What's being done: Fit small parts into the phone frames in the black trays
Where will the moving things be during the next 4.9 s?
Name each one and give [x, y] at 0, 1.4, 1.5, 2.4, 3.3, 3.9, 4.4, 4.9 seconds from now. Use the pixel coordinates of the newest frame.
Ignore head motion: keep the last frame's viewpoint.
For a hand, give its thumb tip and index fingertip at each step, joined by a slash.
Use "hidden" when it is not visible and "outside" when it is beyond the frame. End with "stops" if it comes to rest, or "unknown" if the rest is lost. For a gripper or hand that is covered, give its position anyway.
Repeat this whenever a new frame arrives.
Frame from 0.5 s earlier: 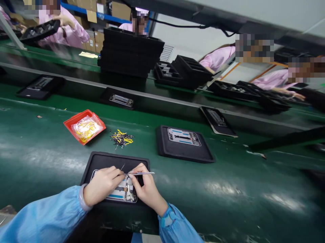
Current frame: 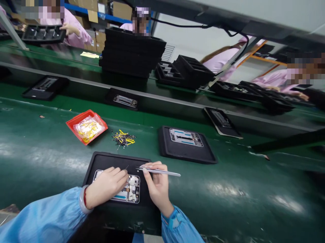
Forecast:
silver tweezers: [159, 171] [141, 170] [140, 170] [143, 175] [145, 176] [143, 178] [146, 179] [139, 179]
left hand: [128, 180]/[126, 180] [119, 171]/[121, 176] [119, 171]/[120, 176] [115, 177]/[121, 179] [117, 173]/[120, 179] [119, 174]/[121, 178] [118, 173]/[122, 177] [120, 172]/[121, 177]
right hand: [146, 169]/[149, 171] [129, 173]/[132, 172] [129, 172]/[130, 170] [130, 174]/[126, 174] [131, 175]/[129, 176] [129, 178]/[127, 178] [134, 179]/[133, 178] [132, 178]/[128, 175]

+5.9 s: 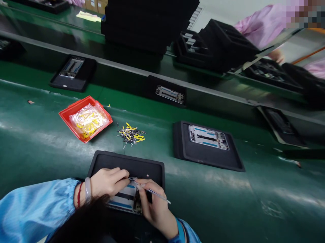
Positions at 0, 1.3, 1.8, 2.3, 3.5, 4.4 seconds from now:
silver tweezers: [152, 192] [181, 183] [199, 211] [177, 190] [167, 197] [167, 200]
left hand: [126, 181]/[128, 181] [117, 176]/[130, 174] [115, 173]/[128, 171] [116, 171]/[127, 171] [116, 169]/[126, 171] [113, 171]/[126, 170]
right hand: [141, 189]/[139, 187] [169, 177]/[173, 176] [181, 201]/[178, 193] [181, 196]/[172, 198] [156, 193]/[162, 198] [155, 196]/[163, 199]

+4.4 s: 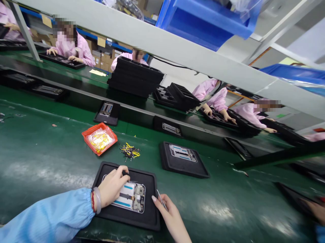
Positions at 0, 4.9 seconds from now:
left hand: [117, 183]/[127, 182] [123, 161]/[124, 162]

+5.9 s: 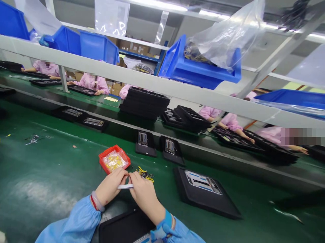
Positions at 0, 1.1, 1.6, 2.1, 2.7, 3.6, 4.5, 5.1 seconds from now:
silver tweezers: [126, 186] [124, 160] [122, 163] [120, 165] [136, 166] [161, 203] [181, 206] [175, 220]
black tray: [129, 235] [129, 235] [129, 235] [129, 235] [129, 235] outside [127, 241] [127, 241]
silver phone frame with blue strips: [145, 240] [145, 240] [145, 240] [145, 240] [145, 240] outside outside outside
left hand: [126, 177]/[129, 180] [113, 165]/[115, 167] [114, 166]/[118, 165] [112, 167]/[115, 168] [108, 163]/[111, 165] [113, 215]/[115, 216] outside [144, 228]/[148, 236]
right hand: [131, 181]/[128, 182] [120, 162]/[118, 164] [124, 166]/[119, 166] [122, 168]/[116, 169] [132, 167]/[129, 169] [155, 199]/[158, 211] [175, 199]/[170, 216] [164, 225]/[163, 218]

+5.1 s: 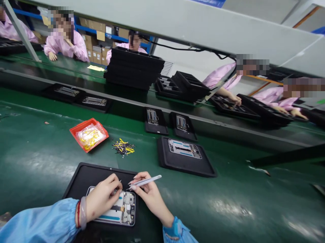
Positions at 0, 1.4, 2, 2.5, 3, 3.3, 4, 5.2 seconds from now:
silver tweezers: [146, 182] [143, 190] [142, 191] [144, 188] [141, 187] [140, 187] [135, 193] [137, 190]
left hand: [118, 189]/[121, 195] [118, 190]/[121, 195] [117, 192]/[121, 197] [116, 193]/[121, 195] [114, 189]/[117, 194] [114, 187]/[116, 194] [112, 187]/[111, 195] [111, 197]/[116, 197]
right hand: [133, 187]/[136, 180] [128, 190]/[133, 194] [129, 190]/[132, 194] [129, 187]/[133, 187] [127, 189]/[130, 187] [126, 187]/[130, 186] [122, 191]/[119, 192] [123, 189]/[120, 190]

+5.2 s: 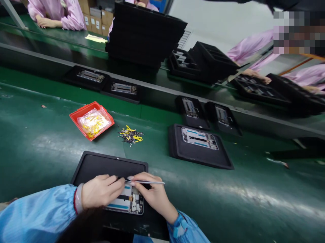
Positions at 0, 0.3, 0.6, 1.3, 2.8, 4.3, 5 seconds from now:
silver tweezers: [147, 182] [146, 183] [149, 181] [139, 191] [165, 187] [150, 199] [151, 199]
left hand: [119, 188]/[124, 186] [119, 183]/[124, 184] [120, 182]/[123, 183] [123, 181]/[123, 183] [119, 175]/[123, 179] [110, 175]/[124, 176] [117, 175]/[125, 179]
right hand: [131, 181]/[128, 181] [131, 182]/[127, 182] [134, 180]/[135, 179] [131, 187]/[125, 179] [155, 182]/[149, 176] [139, 205]/[147, 197] [138, 204]/[146, 197]

